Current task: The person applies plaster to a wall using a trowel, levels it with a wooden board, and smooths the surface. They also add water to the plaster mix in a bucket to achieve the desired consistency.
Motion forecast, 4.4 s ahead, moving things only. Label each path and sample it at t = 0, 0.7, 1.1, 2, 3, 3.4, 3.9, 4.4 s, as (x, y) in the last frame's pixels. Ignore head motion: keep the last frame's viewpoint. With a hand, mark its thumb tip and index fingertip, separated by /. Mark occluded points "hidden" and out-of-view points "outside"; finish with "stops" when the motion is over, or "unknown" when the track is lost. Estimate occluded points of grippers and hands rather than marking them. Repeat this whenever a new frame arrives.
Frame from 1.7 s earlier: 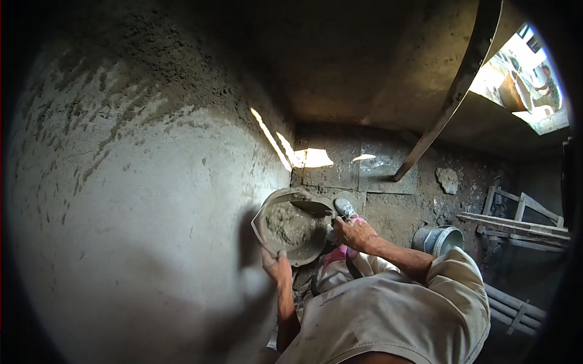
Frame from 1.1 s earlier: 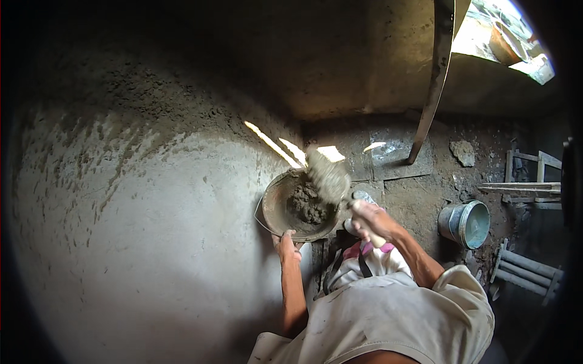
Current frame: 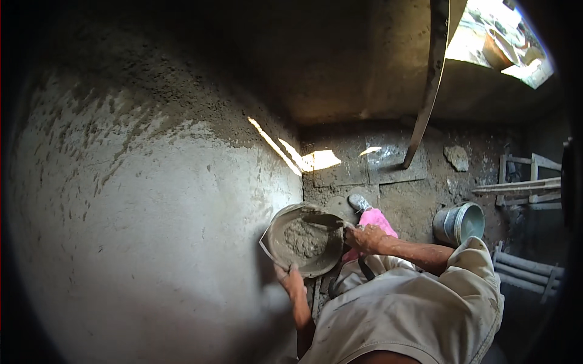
mortar-coated bucket with wire handle: (305, 240) (300, 221) (303, 245) (294, 274) (306, 244) (303, 206) (316, 181) (331, 151)
pointed trowel with wooden handle: (333, 222) (378, 142) (301, 95) (251, 163) (382, 129) (322, 166) (331, 169) (336, 168)
left hand: (294, 266)/(276, 256) (292, 248)/(274, 241) (298, 272)/(278, 267) (297, 299)/(285, 295) (299, 266)/(282, 263) (292, 227)/(275, 220) (291, 186)/(279, 169) (295, 179)/(281, 164)
right hand: (352, 247)/(350, 232) (377, 176)/(375, 172) (263, 137)/(273, 127) (248, 167)/(247, 175) (356, 133)/(365, 133) (331, 182)/(326, 169) (340, 196)/(339, 192) (348, 184)/(350, 185)

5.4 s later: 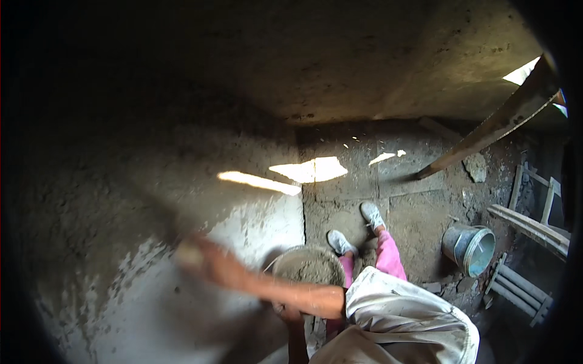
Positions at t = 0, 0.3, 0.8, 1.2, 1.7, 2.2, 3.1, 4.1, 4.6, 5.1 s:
mortar-coated bucket with wire handle: (308, 271) (297, 260) (315, 246) (327, 232) (304, 235) (303, 275) (331, 249) (296, 276) (308, 251) (322, 255)
pointed trowel with wooden handle: (164, 217) (305, 237) (349, 222) (347, 252) (428, 186) (176, 233) (342, 264) (173, 266) (327, 216) (334, 268)
left hand: (294, 294)/(280, 281) (281, 283)/(264, 272) (292, 270)/(275, 244) (293, 255)/(277, 228) (283, 258)/(267, 242) (282, 297)/(265, 282) (299, 267)/(289, 243) (266, 297)/(253, 288) (270, 272)/(250, 247) (285, 269)/(275, 241)
right hand: (213, 242)/(215, 217) (336, 279)/(332, 259) (368, 253)/(361, 235) (357, 274)/(359, 272) (421, 229)/(416, 220) (208, 298)/(206, 267) (356, 284)/(358, 285) (212, 335)/(206, 304) (350, 258)/(349, 232) (352, 290)/(352, 287)

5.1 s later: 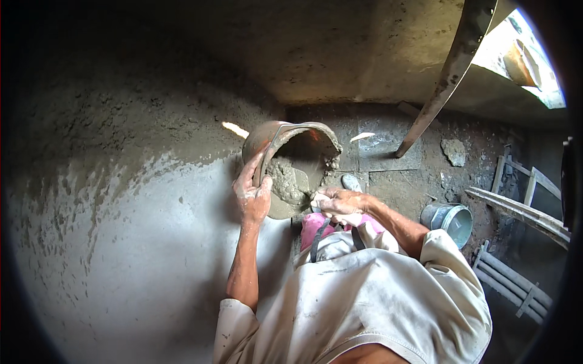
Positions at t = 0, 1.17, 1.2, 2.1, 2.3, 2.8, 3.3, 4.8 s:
mortar-coated bucket with wire handle: (290, 167) (288, 225) (288, 222) (273, 160) (289, 148) (294, 140) (285, 143) (294, 181)
pointed trowel with wooden handle: (302, 187) (258, 133) (217, 139) (290, 171) (300, 122) (296, 151) (298, 155) (310, 184)
left hand: (263, 179)/(257, 155) (274, 235)/(265, 225) (274, 237)/(264, 228) (240, 182)/(223, 156) (247, 173)/(231, 146) (252, 163)/(235, 136) (248, 169)/(226, 143) (275, 196)/(261, 185)
right hand: (316, 204)/(318, 208) (279, 157)/(286, 155) (254, 166)/(261, 160) (327, 187)/(319, 171) (332, 161)/(324, 141) (336, 176)/(329, 160) (338, 164)/(329, 147) (323, 201)/(321, 206)

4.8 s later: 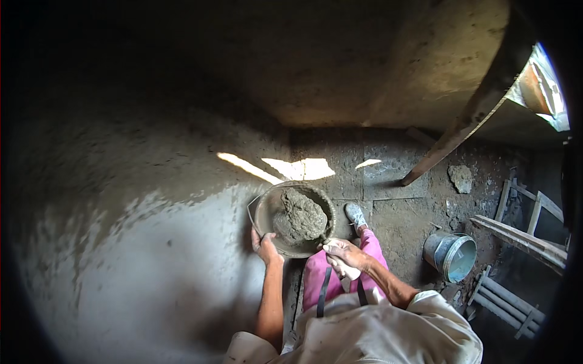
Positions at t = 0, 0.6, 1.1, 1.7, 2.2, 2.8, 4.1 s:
mortar-coated bucket with wire handle: (294, 219) (296, 227) (306, 232) (294, 207) (336, 171) (311, 183) (296, 241)
pointed trowel with wooden handle: (312, 227) (412, 185) (356, 218) (292, 249) (305, 239) (336, 198) (314, 142)
left hand: (272, 235)/(257, 221) (278, 262)/(268, 252) (271, 264)/(259, 254) (264, 250)/(253, 235) (289, 233)/(284, 217) (278, 224)/(265, 215) (280, 274)/(270, 266)
right hand: (325, 248)/(322, 252) (386, 188)/(393, 190) (262, 241)/(266, 229) (313, 265)/(304, 255) (312, 263)/(313, 258) (339, 222)/(339, 216) (317, 154)/(319, 150)

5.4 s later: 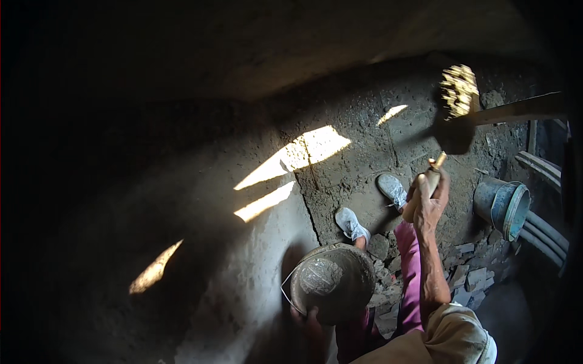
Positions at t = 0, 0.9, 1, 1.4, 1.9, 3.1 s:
mortar-coated bucket with wire handle: (332, 283) (344, 213) (351, 183) (401, 107) stops
pointed trowel with wooden handle: (451, 138) (446, 217) (452, 224) (437, 214) (416, 131) (532, 252)
left hand: (315, 311)/(296, 300) (335, 233)/(313, 225) (345, 199)/(323, 191) (374, 166)/(336, 158) (331, 302)/(313, 296) (411, 358)/(365, 339)
right hand: (418, 176)/(425, 164) (444, 257)/(453, 244) (447, 257)/(454, 249) (440, 255)/(448, 239) (422, 173)/(429, 150) unknown

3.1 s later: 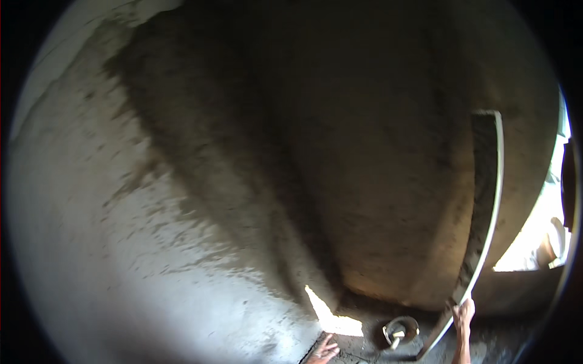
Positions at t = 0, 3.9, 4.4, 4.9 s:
long straightedge board: (476, 246) (148, 236) (72, 163) (136, 222)
left hand: (339, 352)/(332, 337) outside unknown
right hand: (451, 304)/(462, 299) (125, 236)/(115, 238) (77, 181)/(71, 164) (123, 229)/(108, 226)

